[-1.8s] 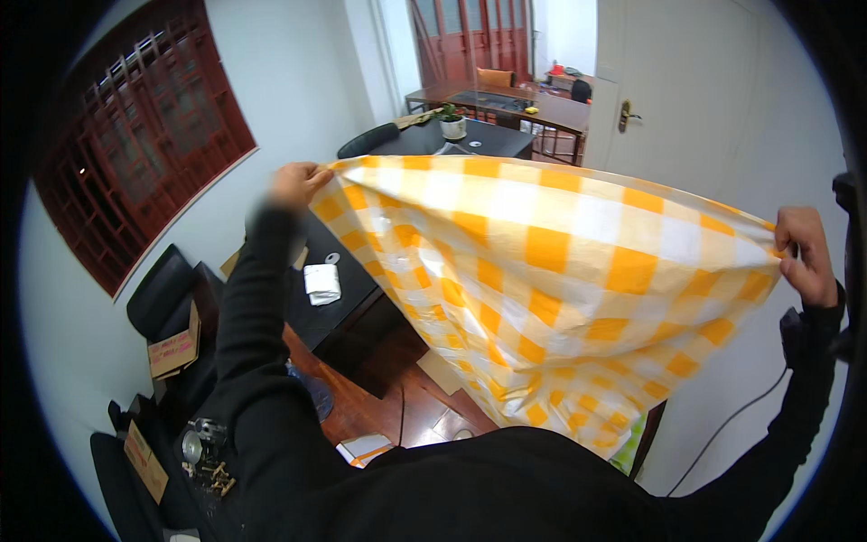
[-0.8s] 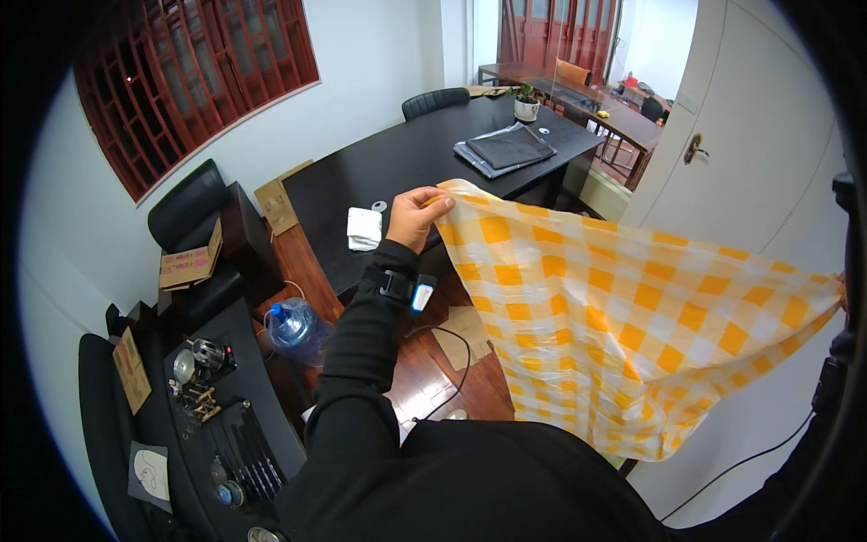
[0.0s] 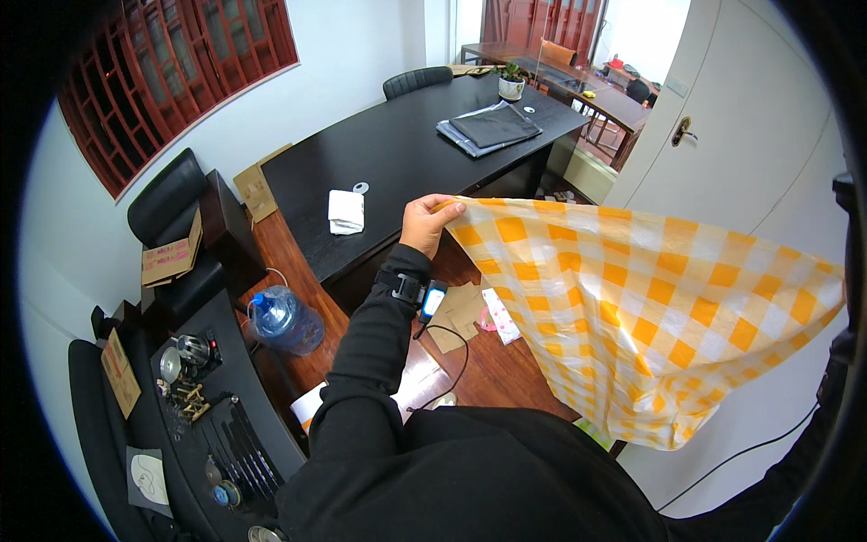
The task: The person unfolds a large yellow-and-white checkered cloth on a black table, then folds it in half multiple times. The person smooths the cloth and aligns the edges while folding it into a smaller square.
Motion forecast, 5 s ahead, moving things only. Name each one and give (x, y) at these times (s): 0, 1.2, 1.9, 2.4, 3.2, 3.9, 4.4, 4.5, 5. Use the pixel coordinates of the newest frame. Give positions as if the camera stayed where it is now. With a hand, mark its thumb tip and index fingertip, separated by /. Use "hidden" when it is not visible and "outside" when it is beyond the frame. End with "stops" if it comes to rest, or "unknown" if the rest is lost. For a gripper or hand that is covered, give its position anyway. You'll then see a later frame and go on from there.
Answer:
yellow-and-white checkered cloth: (637, 305) (594, 286) (589, 289) (560, 300) (525, 293) (607, 306) (616, 299) (604, 298) (604, 286)
left hand: (461, 206)/(460, 201) (426, 189)/(420, 185) (429, 198)/(425, 187) (414, 198)/(410, 199) (384, 173)/(378, 180) (385, 122)/(391, 123) (367, 116)/(371, 119) (361, 115)/(364, 117) (345, 112)/(349, 116)
right hand: (837, 303)/(837, 304) (832, 303)/(832, 301) (833, 289)/(834, 289) (801, 307)/(803, 304) (768, 317)/(770, 319) (812, 293)/(812, 279) (782, 295)/(783, 293) (782, 294)/(782, 293) (785, 282)/(784, 280)

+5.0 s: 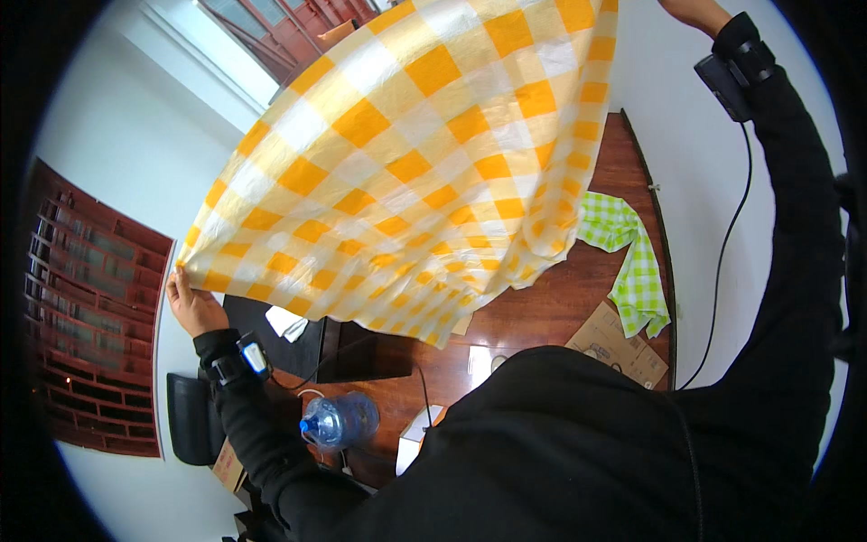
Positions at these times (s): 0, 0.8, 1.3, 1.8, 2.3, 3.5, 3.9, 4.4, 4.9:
yellow-and-white checkered cloth: (420, 183) (438, 175) (438, 197) (442, 205) (427, 289) (319, 281) (390, 257) (489, 215) (560, 244)
left hand: (174, 271)/(179, 270) (197, 273)/(203, 276) (196, 273)/(202, 276) (174, 280)/(181, 278) (178, 272)/(183, 271) (140, 161)/(144, 170) (151, 123)/(155, 130) (146, 222)/(153, 223) (452, 149)/(435, 109)
right hand: outside outside outside (618, 29)/(616, 35) (705, 189)/(695, 189) (600, 352)/(581, 297) (588, 320)/(580, 295) (673, 127)/(661, 124) (511, 110)/(517, 107)

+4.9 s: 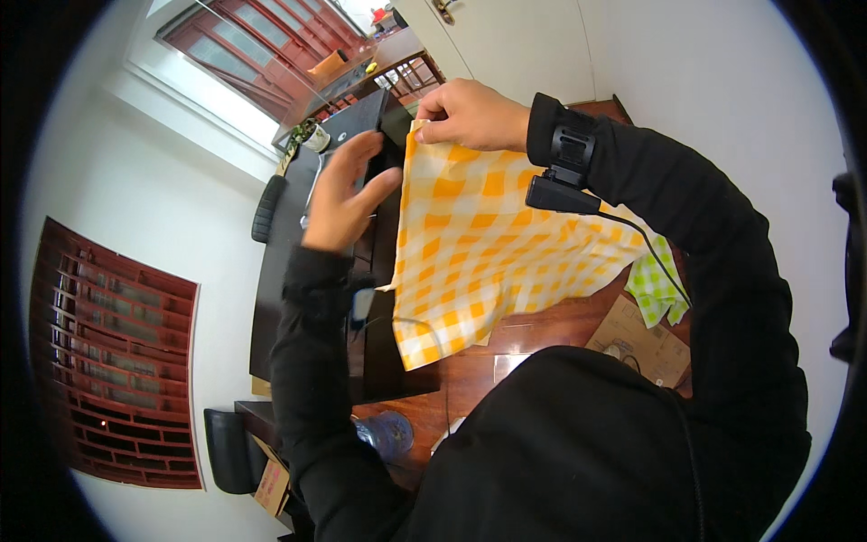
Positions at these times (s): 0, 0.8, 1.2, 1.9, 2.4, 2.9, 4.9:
yellow-and-white checkered cloth: (494, 244) (498, 212) (464, 234) (463, 266) (499, 256) (438, 301) (444, 247)
left hand: (383, 180)/(369, 147) (341, 135)/(348, 129) (294, 158)/(302, 152) (255, 272)/(257, 269) (268, 315)/(270, 311) (252, 322)/(254, 317) (239, 286)/(242, 278)
right hand: (420, 135)/(433, 130) (672, 186)/(675, 187) (588, 215)/(589, 198) (585, 179)/(585, 185) (639, 143)/(635, 150) (619, 242)/(621, 243) (644, 21)/(636, 11)

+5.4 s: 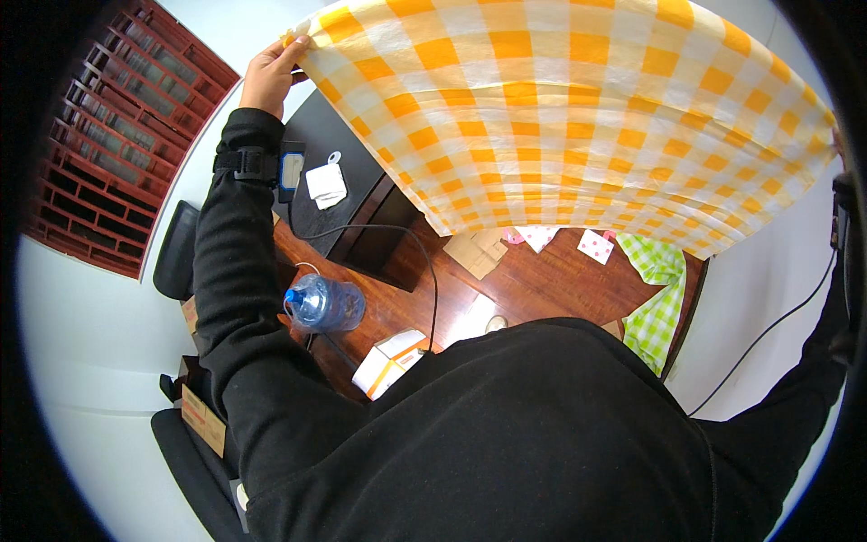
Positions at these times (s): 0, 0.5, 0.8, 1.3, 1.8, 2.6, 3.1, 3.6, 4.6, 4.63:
yellow-and-white checkered cloth: (555, 122) (574, 125) (628, 188) (582, 226) (583, 224) (497, 183) (478, 213) (470, 250) (456, 262) (455, 264)
left hand: (301, 38)/(309, 39) (307, 118)/(317, 118) (344, 228)/(352, 220) (325, 256)/(333, 251) (321, 245)/(327, 243) (260, 222)/(254, 228) (234, 177)/(240, 188) (221, 217)/(224, 226) (195, 216)/(197, 225) (199, 211)/(200, 221)

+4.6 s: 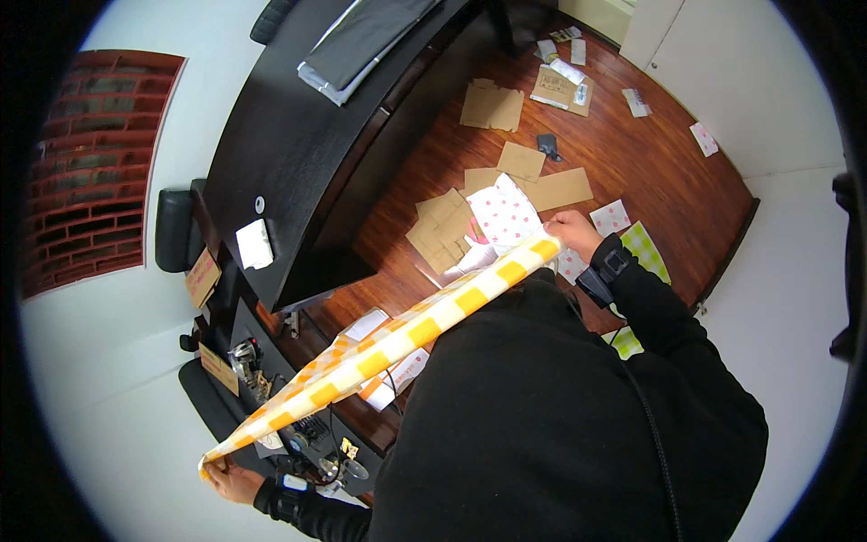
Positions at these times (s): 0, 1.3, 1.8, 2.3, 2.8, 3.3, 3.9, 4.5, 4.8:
yellow-and-white checkered cloth: (379, 350) (448, 162) (386, 87) (339, 71) (362, 99) (362, 99) (365, 96) stops
left hand: (203, 467)/(202, 456) (201, 356)/(202, 344) (174, 207)/(182, 203) (173, 171)/(180, 173) (196, 173)/(196, 186) (288, 317)/(294, 321) (348, 233)/(353, 237) (321, 252)/(325, 252) (295, 251)/(301, 250)
right hand: (545, 223)/(543, 232) outside unknown

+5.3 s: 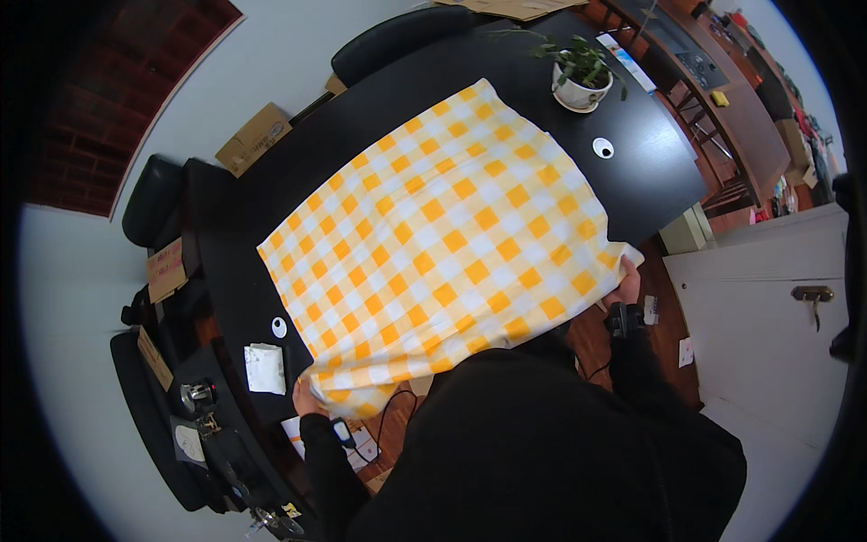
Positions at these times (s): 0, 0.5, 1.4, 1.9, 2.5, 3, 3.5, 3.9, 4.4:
yellow-and-white checkered cloth: (440, 244) (378, 163) (419, 133) (428, 144) (424, 157) (416, 184) (403, 207) (394, 211) (397, 192)
left hand: (303, 375)/(307, 369) (155, 301)/(169, 287) (295, 337)/(296, 336) (305, 285)/(295, 287) (300, 279)/(297, 282) (295, 333)/(288, 332) (300, 376)/(296, 379) (288, 349)/(286, 347) (380, 249)/(372, 238)
right hand: (622, 255)/(607, 246) outside (578, 151)/(572, 149) (580, 176)/(575, 175) (605, 191)/(598, 195) (600, 195)/(588, 190) (596, 206)/(594, 197) (565, 188)/(556, 169) (513, 183)/(509, 180)

